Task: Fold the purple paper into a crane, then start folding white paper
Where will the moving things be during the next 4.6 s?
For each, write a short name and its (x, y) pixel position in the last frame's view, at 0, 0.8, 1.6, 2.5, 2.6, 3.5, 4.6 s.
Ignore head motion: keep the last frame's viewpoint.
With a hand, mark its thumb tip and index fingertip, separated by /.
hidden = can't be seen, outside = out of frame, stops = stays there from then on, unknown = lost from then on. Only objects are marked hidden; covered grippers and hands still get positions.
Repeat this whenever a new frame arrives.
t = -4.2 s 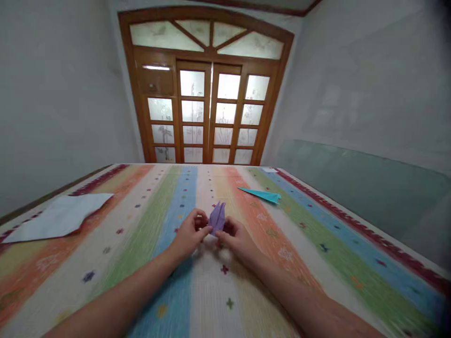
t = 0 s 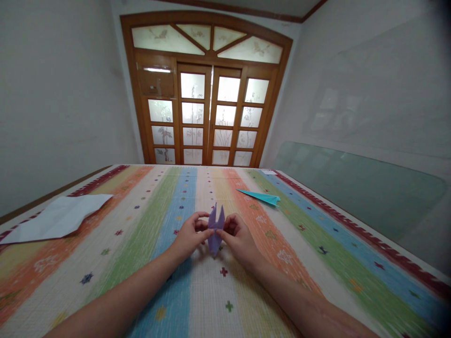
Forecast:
purple paper crane: (216, 229) (216, 233) (215, 239) (216, 236) (216, 235) (216, 226) (220, 224)
left hand: (215, 231)/(211, 221) (215, 227)/(214, 231) (208, 228)/(211, 219) (212, 231)/(214, 223) (214, 233)/(215, 226) stops
right hand: (217, 231)/(225, 227) (217, 228)/(216, 232) (216, 233)/(213, 235) (218, 228)/(213, 230) stops

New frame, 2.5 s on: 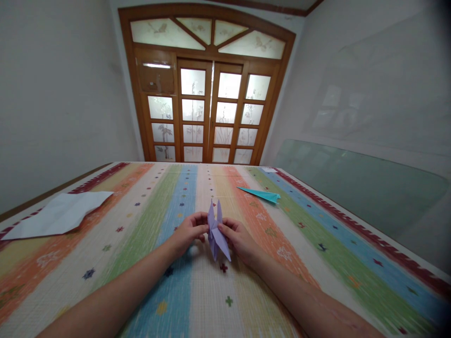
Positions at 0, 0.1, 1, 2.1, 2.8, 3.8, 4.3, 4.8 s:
purple paper crane: (216, 233) (216, 232) (216, 223) (221, 221) (212, 222) (213, 223) (216, 223) (216, 226)
left hand: (212, 228)/(215, 220) (215, 230)/(215, 223) (216, 227)/(218, 225) (211, 228)/(216, 226) (212, 227)/(211, 225) (209, 217)/(213, 221) (216, 225)/(219, 223) (212, 221)/(209, 210)
right hand: (218, 225)/(213, 227) (219, 225)/(215, 225) (219, 223)/(213, 225) (216, 230)/(212, 225) (217, 230)/(213, 225) (218, 226)/(215, 222) (216, 228)/(216, 226) (221, 223)/(227, 219)

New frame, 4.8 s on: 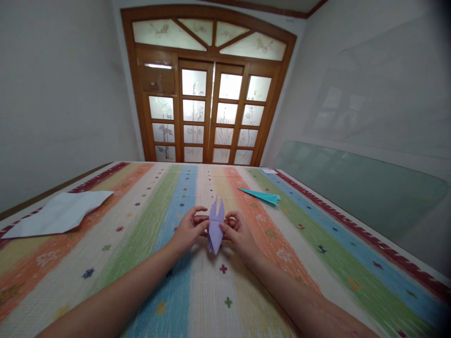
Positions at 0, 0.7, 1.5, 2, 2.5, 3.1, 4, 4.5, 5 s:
purple paper crane: (216, 227) (213, 224) (214, 224) (213, 226) (212, 224) (212, 236) (211, 234) (214, 237) (217, 244)
left hand: (212, 222)/(209, 211) (210, 222)/(213, 219) (210, 225)/(212, 222) (210, 223)/(213, 218) (206, 227)/(212, 221) (210, 225)/(211, 222) (212, 226)/(210, 227) (211, 219)/(211, 227) (208, 226)/(208, 222)
right hand: (221, 224)/(227, 220) (221, 227)/(218, 215) (218, 227)/(217, 213) (219, 224)/(218, 214) (218, 229)/(215, 220) (217, 229)/(215, 228) (219, 225)/(218, 227) (215, 229)/(214, 230) (215, 236)/(211, 237)

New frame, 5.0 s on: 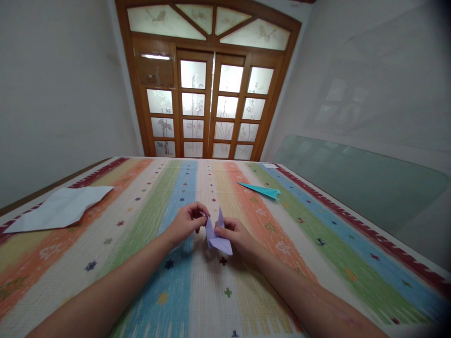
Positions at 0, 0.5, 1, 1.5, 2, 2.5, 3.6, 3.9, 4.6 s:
purple paper crane: (217, 238) (220, 240) (216, 244) (213, 238) (209, 244) (204, 248) (215, 243) (214, 242) (214, 230)
left hand: (208, 219)/(208, 216) (211, 224)/(217, 221) (214, 220)/(212, 218) (211, 216)/(212, 208) (213, 221)/(212, 226) (207, 209)/(212, 207) (210, 229)/(217, 224) (215, 225)/(215, 226) (206, 211)/(203, 208)
right hand: (215, 230)/(211, 231) (215, 224)/(215, 226) (214, 226)/(214, 227) (217, 222)/(216, 228) (220, 227)/(211, 232) (210, 243)/(209, 245) (217, 227)/(213, 226) (216, 226)/(213, 225) (218, 220)/(217, 218)

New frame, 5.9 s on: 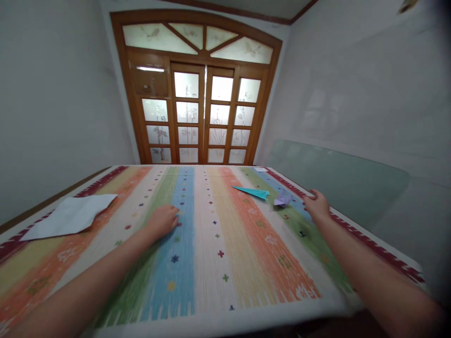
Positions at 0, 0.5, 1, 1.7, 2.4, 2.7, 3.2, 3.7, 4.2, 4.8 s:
creased white paper sheet: (70, 215) (73, 213) (193, 220) (210, 224) (206, 222) (209, 239) (211, 231) (200, 251) (197, 248) (192, 248)
left hand: (176, 218)/(176, 217) (108, 214)/(99, 219) (209, 234)/(211, 232) (195, 220)/(195, 221) (195, 215)/(196, 219) (212, 235)/(216, 229) (202, 215)/(209, 219) (202, 235)/(206, 235) (197, 240)/(200, 233) (195, 227)/(196, 231)

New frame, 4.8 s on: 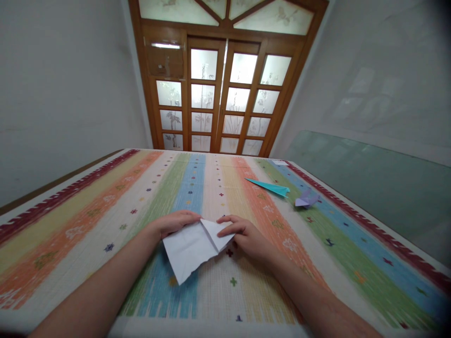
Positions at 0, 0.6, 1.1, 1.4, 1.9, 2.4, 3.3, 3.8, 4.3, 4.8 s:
creased white paper sheet: (197, 246) (208, 239) (222, 212) (219, 213) (221, 212) (226, 210) (220, 221) (216, 228) (217, 226) (215, 225)
left hand: (203, 221)/(204, 225) (209, 216)/(208, 221) (201, 202)/(198, 195) (204, 208)/(198, 207) (204, 205)/(202, 197) (208, 217)/(213, 200) (207, 206)/(211, 206) (213, 213)/(216, 221) (213, 213)/(215, 215) (209, 216)/(207, 207)
right hand: (235, 239)/(218, 238) (227, 221)/(224, 214) (234, 212)/(233, 211) (230, 217)/(227, 217) (229, 220)/(225, 219) (231, 217)/(227, 216) (224, 223)/(219, 233) (224, 224)/(225, 224) (225, 221)/(225, 218) (227, 220)/(226, 205)

